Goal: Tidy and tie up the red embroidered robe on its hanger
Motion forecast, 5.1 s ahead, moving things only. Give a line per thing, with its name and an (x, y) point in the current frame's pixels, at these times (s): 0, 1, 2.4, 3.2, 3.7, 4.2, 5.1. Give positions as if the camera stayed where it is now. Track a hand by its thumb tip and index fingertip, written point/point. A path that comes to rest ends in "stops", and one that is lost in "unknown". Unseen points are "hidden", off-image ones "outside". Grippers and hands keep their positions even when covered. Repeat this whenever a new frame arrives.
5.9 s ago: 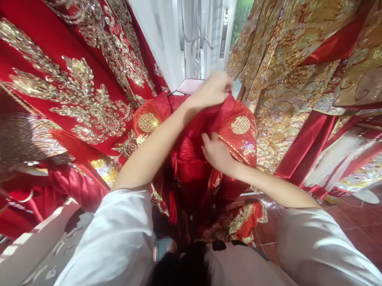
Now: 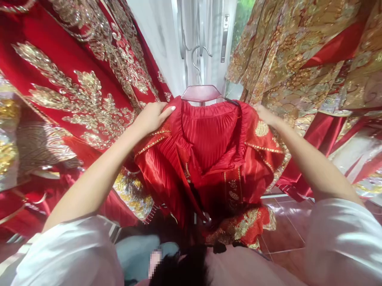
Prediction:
left hand: (175, 109)/(169, 118) (162, 100)/(154, 114) (158, 111)/(159, 116) unknown
right hand: (244, 113)/(252, 117) (236, 89)/(236, 93) (240, 104)/(239, 109) (225, 98)/(225, 104) (236, 116)/(235, 111) (198, 172)/(196, 172) (201, 177)/(203, 185)

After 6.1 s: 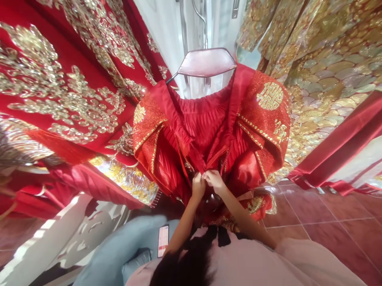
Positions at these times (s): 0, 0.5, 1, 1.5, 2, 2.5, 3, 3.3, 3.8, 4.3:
left hand: (203, 174)/(206, 178) (202, 166)/(197, 162) (204, 165)/(206, 169) (204, 172)/(207, 173) (195, 163)/(200, 162) (179, 159)/(185, 165) (203, 184)/(207, 194) (193, 183)/(194, 186) (203, 171)/(195, 183) (202, 172)/(195, 181)
right hand: (206, 174)/(207, 178) (205, 162)/(205, 169) (205, 152)/(205, 155) (201, 156)/(201, 153) (200, 185)/(202, 194) (203, 158)/(207, 169) (201, 175)/(199, 181) (198, 178)/(197, 180) (202, 180)/(202, 179) (205, 167)/(202, 165)

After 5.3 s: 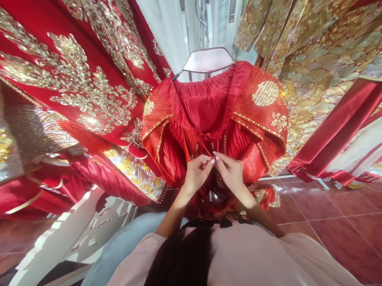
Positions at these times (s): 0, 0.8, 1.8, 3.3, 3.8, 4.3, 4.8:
red pleated robe with gold emblems: (212, 135) (212, 135) (212, 138) (209, 144) (212, 143) (211, 141) (211, 139)
left hand: (213, 161)/(213, 164) (214, 161)/(214, 163) (205, 150)/(203, 152) (190, 90)/(191, 95) (207, 111)/(207, 115) (187, 113)/(185, 115) (186, 103)/(182, 108)
right hand: (218, 159)/(211, 154) (221, 161)/(213, 161) (217, 149)/(218, 155) (214, 106)/(208, 103) (214, 106)/(205, 108) (225, 105)/(227, 105) (230, 99)/(235, 99)

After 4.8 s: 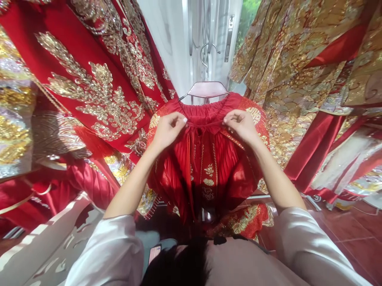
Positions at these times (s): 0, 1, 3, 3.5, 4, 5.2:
red pleated robe with gold emblems: (208, 151) (209, 153) (204, 139) stops
red jacket with heavy gold embroidery: (244, 221) (244, 221) (225, 224) (197, 198) (182, 198) (139, 214)
left hand: (188, 119)/(184, 123) (175, 101)/(165, 110) (218, 216)/(209, 221) (184, 173)/(184, 174) (168, 150)/(179, 153) (126, 185)/(105, 166)
right hand: (224, 119)/(228, 119) (242, 101)/(248, 109) unknown

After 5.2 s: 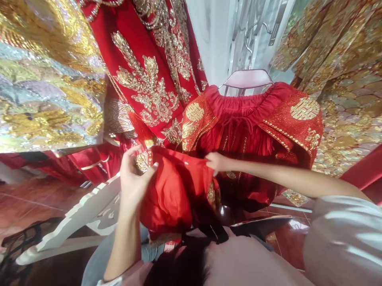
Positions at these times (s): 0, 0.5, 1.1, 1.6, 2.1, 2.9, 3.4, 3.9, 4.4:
red pleated robe with gold emblems: (248, 139) (248, 139) (244, 141) (244, 145) (240, 145) (249, 147) stops
pink hanger with metal hook: (248, 79) (248, 79) (250, 78) (243, 79) (239, 84) (241, 83) (243, 83) (244, 83) (246, 82)
red jacket with heavy gold embroidery: (176, 191) (172, 185) (122, 167) (175, 140) (171, 130) (202, 141) stops
left hand: (163, 165)/(148, 146) (154, 170)/(136, 163) (187, 96)/(173, 82) (202, 95)/(197, 87) (164, 109)/(159, 106) (210, 89)/(206, 85) (226, 85)/(221, 87) (225, 79)/(226, 89) (228, 84)/(231, 72)
right hand: (208, 167)/(207, 170) (158, 142)/(174, 142) (199, 108)/(198, 107) (200, 79)/(196, 71) (202, 75)/(207, 79) (221, 69)/(214, 72) (264, 84)/(257, 87) (233, 96)/(224, 94) (257, 97)/(252, 98)

